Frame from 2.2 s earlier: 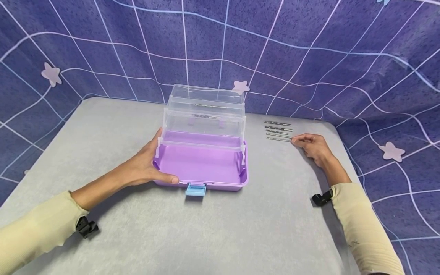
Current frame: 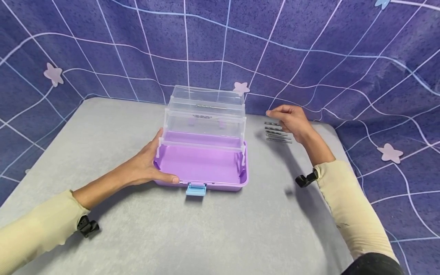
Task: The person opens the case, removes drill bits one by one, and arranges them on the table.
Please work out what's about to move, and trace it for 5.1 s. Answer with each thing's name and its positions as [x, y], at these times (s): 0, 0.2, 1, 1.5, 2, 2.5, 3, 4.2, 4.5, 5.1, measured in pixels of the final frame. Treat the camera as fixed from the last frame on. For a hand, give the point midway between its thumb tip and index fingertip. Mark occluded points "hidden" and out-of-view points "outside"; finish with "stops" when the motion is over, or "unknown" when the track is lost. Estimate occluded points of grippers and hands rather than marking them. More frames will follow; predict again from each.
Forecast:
thin silver drill bit: [209, 107] [209, 107] [209, 107] [209, 107] [209, 107] [211, 108] [220, 104] [245, 107] [256, 108] [267, 114]
right hand: [263, 114] [259, 111] [234, 107] [223, 109] [221, 111] [221, 112] [228, 109] [255, 110] [264, 111] [277, 117]

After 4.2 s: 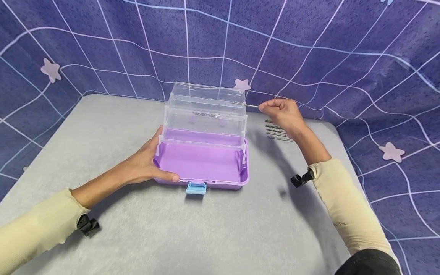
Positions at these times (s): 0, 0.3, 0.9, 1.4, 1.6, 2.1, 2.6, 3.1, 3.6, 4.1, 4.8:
thin silver drill bit: [246, 105] [257, 106] [268, 112] [277, 122] [278, 127] [280, 137] [280, 142] stops
right hand: [256, 108] [265, 109] [278, 115] [286, 127] [288, 131] [288, 141] [288, 143] [287, 144] [287, 145] [287, 144] [285, 136]

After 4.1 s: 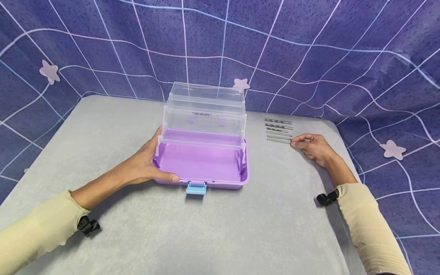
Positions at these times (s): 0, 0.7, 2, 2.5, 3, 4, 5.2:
thick twist drill bit: [206, 115] [206, 115] [206, 115] [206, 115] [206, 115] [206, 115] [210, 106]
right hand: [287, 143] [285, 134] [264, 108] [246, 102] [228, 102] [217, 109] [218, 109]

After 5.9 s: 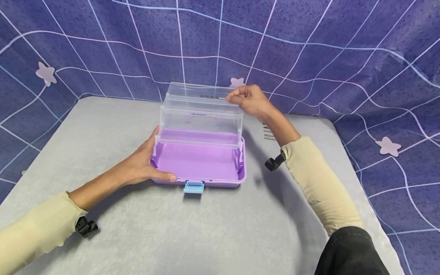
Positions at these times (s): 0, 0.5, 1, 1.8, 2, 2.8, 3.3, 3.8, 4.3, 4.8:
thick twist drill bit: [214, 98] [224, 98] [233, 100] [254, 112] [257, 113] [274, 126] [275, 141] stops
right hand: [223, 100] [232, 102] [243, 104] [262, 115] [264, 116] [281, 131] [282, 143] stops

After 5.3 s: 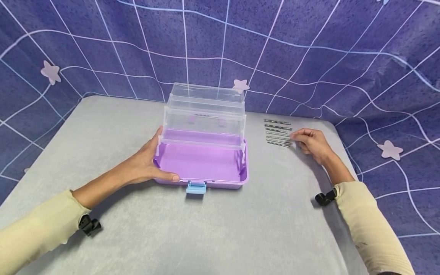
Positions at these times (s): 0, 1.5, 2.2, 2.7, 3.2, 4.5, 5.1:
short twist drill bit: [204, 115] [204, 115] [204, 115] [204, 115] [204, 115] [212, 102] [228, 99]
right hand: [286, 136] [252, 106] [234, 102] [216, 104] [214, 110] [218, 105] [235, 104]

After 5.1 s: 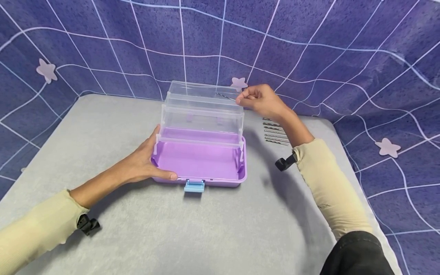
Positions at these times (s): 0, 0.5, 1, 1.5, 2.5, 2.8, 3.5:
short twist drill bit: [226, 97] [240, 99] [254, 106] [268, 116] [273, 135] [274, 143] [276, 146]
right hand: [233, 102] [246, 103] [260, 111] [270, 119] [279, 138] [279, 143] [281, 147]

